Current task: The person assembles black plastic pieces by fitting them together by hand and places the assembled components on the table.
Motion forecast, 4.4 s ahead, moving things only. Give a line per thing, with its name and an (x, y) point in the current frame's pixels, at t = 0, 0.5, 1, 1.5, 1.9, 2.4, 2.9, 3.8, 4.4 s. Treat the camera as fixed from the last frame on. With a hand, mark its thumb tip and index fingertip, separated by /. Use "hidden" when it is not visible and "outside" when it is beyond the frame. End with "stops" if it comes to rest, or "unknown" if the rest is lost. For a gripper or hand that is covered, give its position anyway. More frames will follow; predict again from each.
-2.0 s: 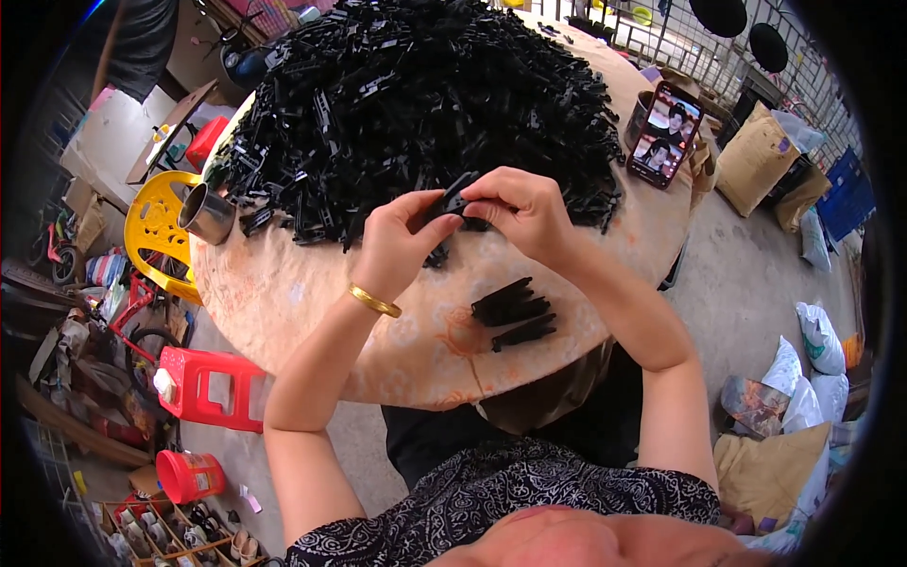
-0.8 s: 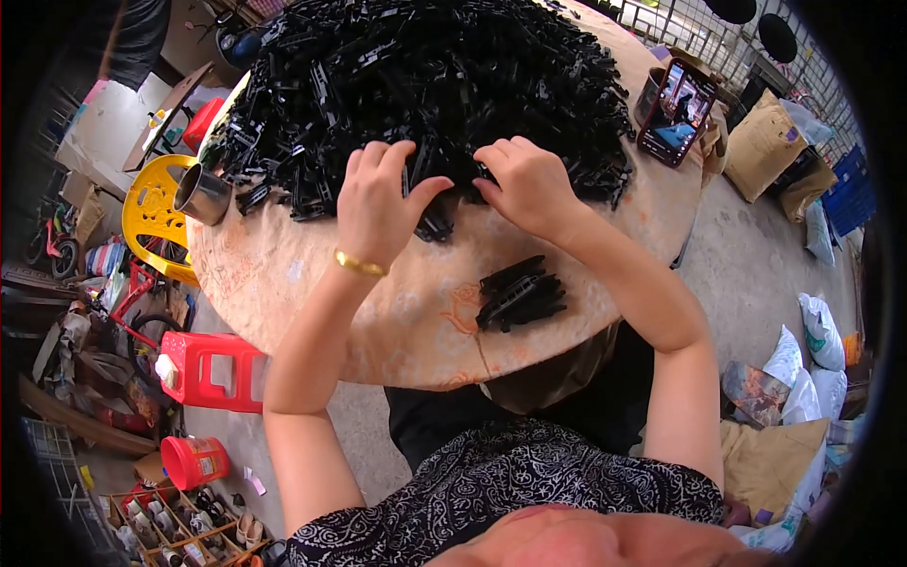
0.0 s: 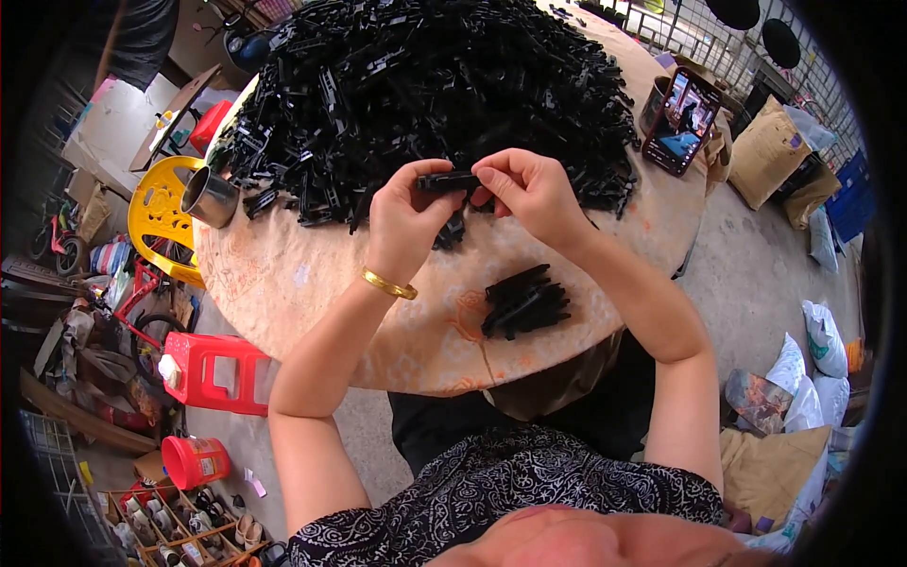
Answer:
black plastic clip: (446, 181) (470, 187) (463, 215) (521, 304) (521, 304) (521, 304) (521, 304) (521, 304) hidden
black plastic clip: hidden hidden hidden hidden (453, 188) (446, 186) (464, 191) (473, 192) (513, 322)
left hand: (457, 191)/(450, 165) (454, 202)/(451, 172) (467, 227)/(470, 200) (437, 203)/(452, 181) (468, 204)/(435, 162) (463, 198)/(430, 174) (453, 198)/(444, 179) (454, 203)/(443, 179) (458, 204)/(465, 191)
right hand: (479, 171)/(472, 175) (477, 207)/(477, 172) (484, 183)/(481, 175) (501, 182)/(502, 172) (474, 189)/(462, 185) (476, 196)/(469, 180) (477, 219)/(476, 181) (480, 208)/(478, 177) (500, 202)/(500, 197)

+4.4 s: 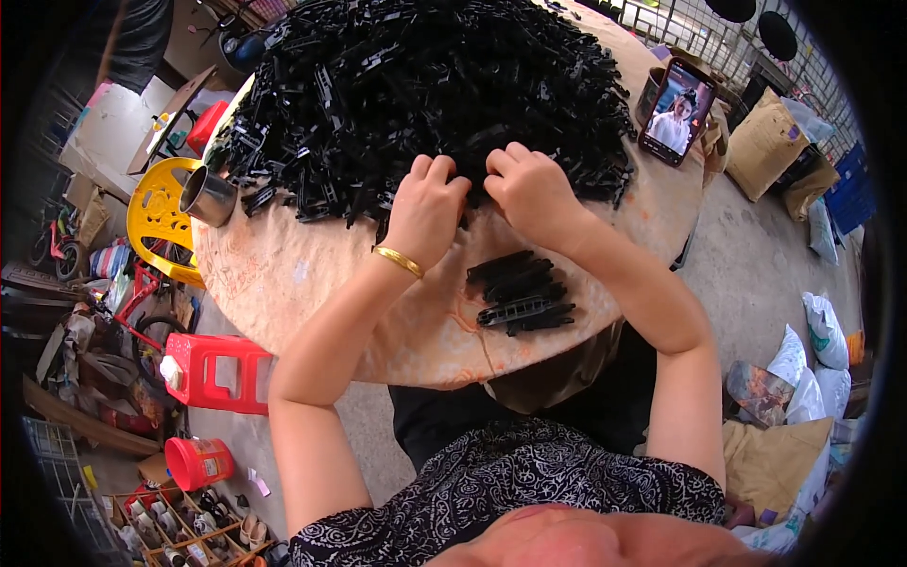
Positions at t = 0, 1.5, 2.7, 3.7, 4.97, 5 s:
black plastic clip: hidden (463, 183) (495, 258) stops
black plastic clip: hidden hidden (439, 180) (458, 180) (504, 273) (504, 273)
left hand: (456, 197)/(462, 184) (450, 197)/(452, 169) (444, 186)/(443, 162) (449, 197)/(442, 173) (428, 180)/(427, 164) (429, 176)/(426, 161)
right hand: (497, 195)/(497, 189) (475, 204)/(469, 174) (489, 157)/(486, 139) (472, 185)/(473, 156) (477, 184)/(465, 171) (476, 182)/(463, 169)

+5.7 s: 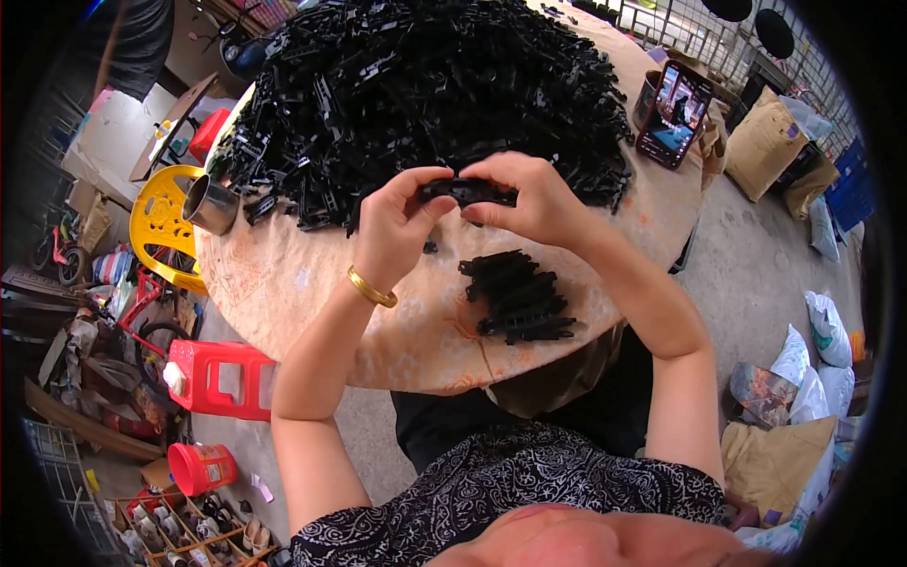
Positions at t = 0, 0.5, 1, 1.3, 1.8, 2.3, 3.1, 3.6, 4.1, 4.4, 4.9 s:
black plastic clip: (465, 190) (469, 190) (463, 189) (461, 190) (505, 263) (494, 266) stops
black plastic clip: hidden (473, 214) (473, 214) (473, 214) (473, 214) (462, 191) (465, 192) (471, 203) (489, 237) stops
black plastic clip: hidden hidden hidden hidden hidden hidden hidden hidden hidden (408, 171) (460, 202)
left hand: (449, 199)/(446, 173) (457, 204)/(453, 172) (456, 196)/(453, 176) (454, 199)/(451, 181) (490, 262)/(494, 242) (452, 201)/(460, 191) (455, 210)/(452, 184) (459, 218)/(462, 189) (401, 213)/(414, 189) (411, 181)/(407, 162) (450, 187)/(452, 195)
right hand: (470, 210)/(469, 177) (475, 206)/(474, 182) (476, 208)/(474, 187) (472, 206)/(470, 192) (503, 191)/(514, 181) (502, 152)/(489, 140) (474, 208)/(471, 174) (483, 218)/(481, 190) (516, 210)/(503, 194) (489, 163)/(476, 152) (475, 208)/(469, 190)

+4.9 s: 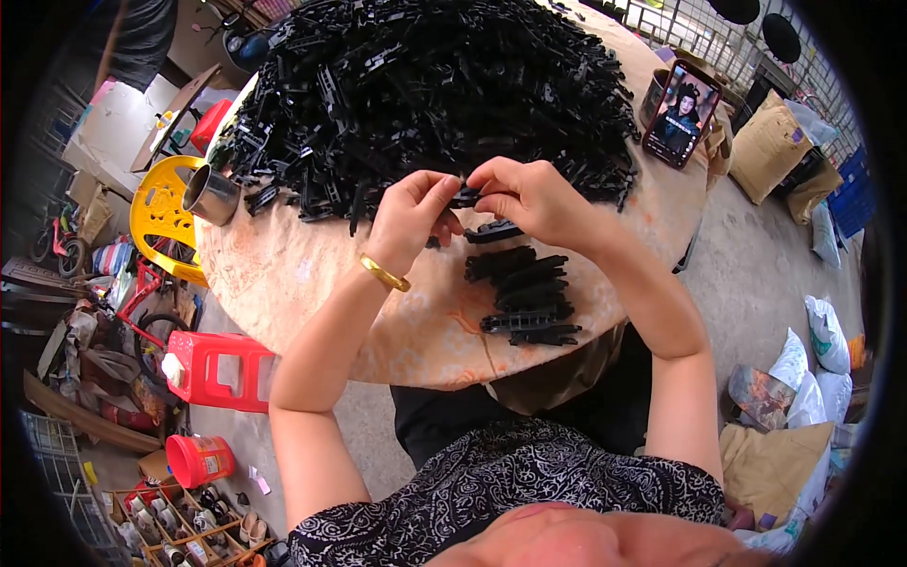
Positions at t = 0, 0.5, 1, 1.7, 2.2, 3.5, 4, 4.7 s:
black plastic clip: (465, 196) (469, 186) (477, 196) (508, 259) stops
black plastic clip: hidden hidden hidden (414, 220) (457, 193) (470, 184) (473, 196) (481, 244)
left hand: (456, 180)/(457, 188) (458, 204)/(456, 180) (464, 207)/(461, 183) (408, 225)/(422, 200) (429, 206)/(431, 193) (458, 204)/(455, 183) (462, 208)/(461, 181) (449, 198)/(450, 181)
right hand: (480, 202)/(475, 184) (478, 195)/(485, 163) (488, 214)/(483, 184) (524, 203)/(527, 196) (502, 169)/(493, 156) (481, 189)/(486, 143) (488, 212)/(493, 187) (521, 185)/(524, 166)

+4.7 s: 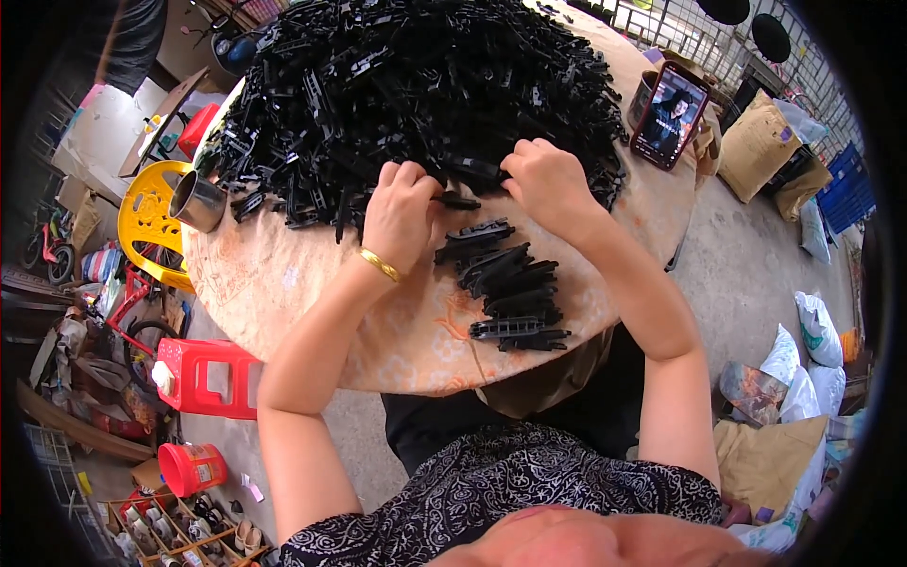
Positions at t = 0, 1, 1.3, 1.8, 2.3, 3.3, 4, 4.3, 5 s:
black plastic clip: (453, 200) (453, 175) (458, 182) (469, 194) (501, 207) (478, 235) (478, 235) (478, 235) hidden
black plastic clip: hidden hidden hidden hidden hidden (458, 180) (458, 178) (466, 193) (481, 234)
left hand: (435, 202)/(436, 185) (447, 194)/(446, 174) (442, 203)/(441, 180) (450, 212)/(449, 185) (491, 236)/(485, 220) (440, 169)/(464, 170) (451, 199)/(443, 177) (452, 210)/(451, 184) (480, 257)/(487, 240)
right hand: (508, 189)/(511, 169) (471, 190)/(473, 179) (470, 204)/(464, 157) (478, 210)/(478, 184) (520, 169)/(516, 161) (478, 180)/(476, 175) (474, 194)/(481, 146) (477, 214)/(476, 178) (539, 224)/(550, 197)

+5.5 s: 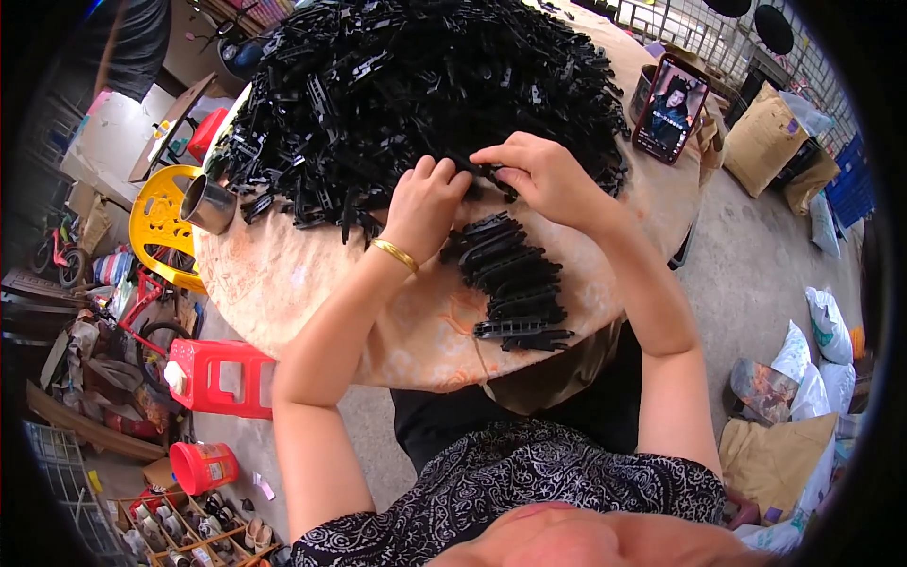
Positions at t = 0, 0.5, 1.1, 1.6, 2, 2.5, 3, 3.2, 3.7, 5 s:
black plastic clip: (490, 176) (449, 177) (460, 183) (454, 190) (490, 239) (490, 239) (490, 239) (490, 239) (490, 239) hidden
black plastic clip: hidden hidden hidden hidden hidden (479, 188) (468, 181) (462, 179) (465, 188) (481, 222)
left hand: (448, 198)/(465, 174) (452, 183)/(450, 160) (445, 193)/(449, 163) (451, 204)/(448, 183) (466, 200)/(471, 186) (456, 190)/(469, 176) (448, 182)/(453, 166) (454, 189)/(449, 167) (453, 202)/(453, 173) (416, 194)/(432, 175)
right hand: (501, 177)/(484, 158) (473, 181)/(469, 170) (476, 204)/(477, 171) (476, 192)/(476, 177) (512, 196)/(499, 185) (502, 167)/(487, 156) (471, 191)/(470, 169) (476, 193)/(473, 178) (476, 208)/(475, 178) (487, 203)/(475, 180)

